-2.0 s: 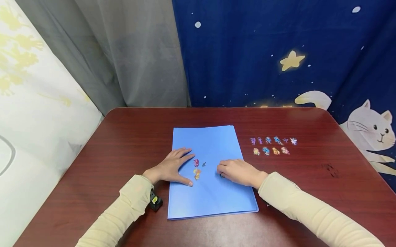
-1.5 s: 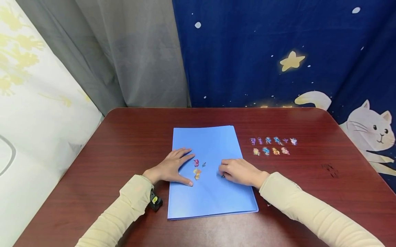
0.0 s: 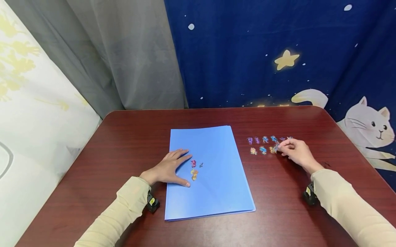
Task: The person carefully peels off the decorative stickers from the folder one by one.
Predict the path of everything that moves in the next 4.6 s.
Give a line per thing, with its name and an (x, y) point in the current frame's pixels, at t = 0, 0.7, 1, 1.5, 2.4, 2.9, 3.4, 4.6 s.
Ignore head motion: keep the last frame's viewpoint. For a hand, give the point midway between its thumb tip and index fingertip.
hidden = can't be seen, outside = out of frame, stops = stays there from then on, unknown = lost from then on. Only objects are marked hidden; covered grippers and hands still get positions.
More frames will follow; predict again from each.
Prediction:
blue character sticker: (277, 147) (293, 148) stops
right hand: (276, 147) (293, 149) (293, 150) (291, 150) (291, 151) (294, 150) (247, 147) (195, 165)

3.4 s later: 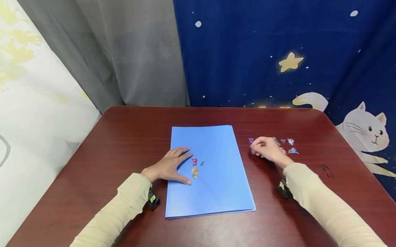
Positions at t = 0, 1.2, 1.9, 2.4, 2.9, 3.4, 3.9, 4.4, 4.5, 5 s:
tiny teal sticker: (202, 163) (202, 164) (202, 163) (201, 164) (202, 164) (201, 165) (202, 165) (207, 163) (210, 161) (244, 158)
right hand: (249, 147) (198, 164) (197, 163) (198, 165) (198, 165) (197, 163) (198, 165) (204, 163) (209, 161) (242, 157)

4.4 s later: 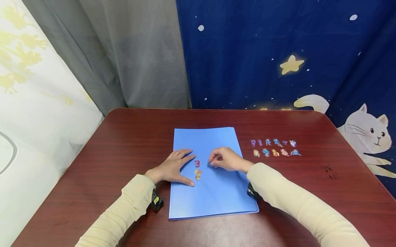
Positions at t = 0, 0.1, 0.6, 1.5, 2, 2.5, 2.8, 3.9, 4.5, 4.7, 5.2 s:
tiny teal sticker: (210, 164) (213, 162) (247, 159) (260, 161) stops
right hand: (207, 164) (212, 162) (244, 158) (259, 162) (260, 162) (259, 163) (261, 163) (198, 158) (194, 161) stops

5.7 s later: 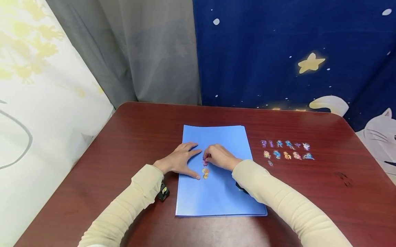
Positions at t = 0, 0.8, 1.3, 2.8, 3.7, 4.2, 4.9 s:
pink character sticker: (205, 163) (205, 162) (206, 162) (285, 160) (282, 164) stops
right hand: (201, 160) (199, 163) (203, 164) (281, 160) (281, 165) stops

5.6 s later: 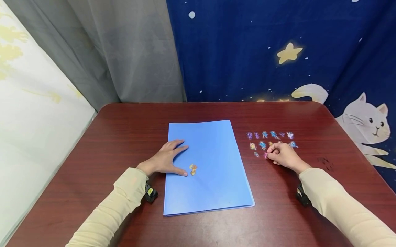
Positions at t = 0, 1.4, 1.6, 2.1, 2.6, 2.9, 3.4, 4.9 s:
yellow-orange character sticker: (193, 169) (193, 169) (193, 169) (193, 170) (193, 170) (193, 170) (193, 171) (240, 156)
right hand: (264, 155) (207, 157) (194, 163) (187, 167) (188, 168) (188, 168) (190, 169) (240, 157)

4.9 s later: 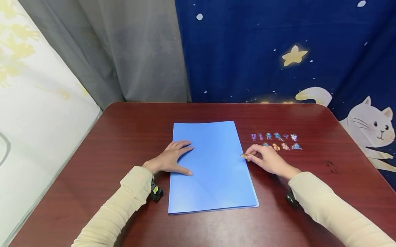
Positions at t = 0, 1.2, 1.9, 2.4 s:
yellow-orange character sticker: (244, 156) (282, 156) stops
right hand: (244, 157) (283, 157) stops

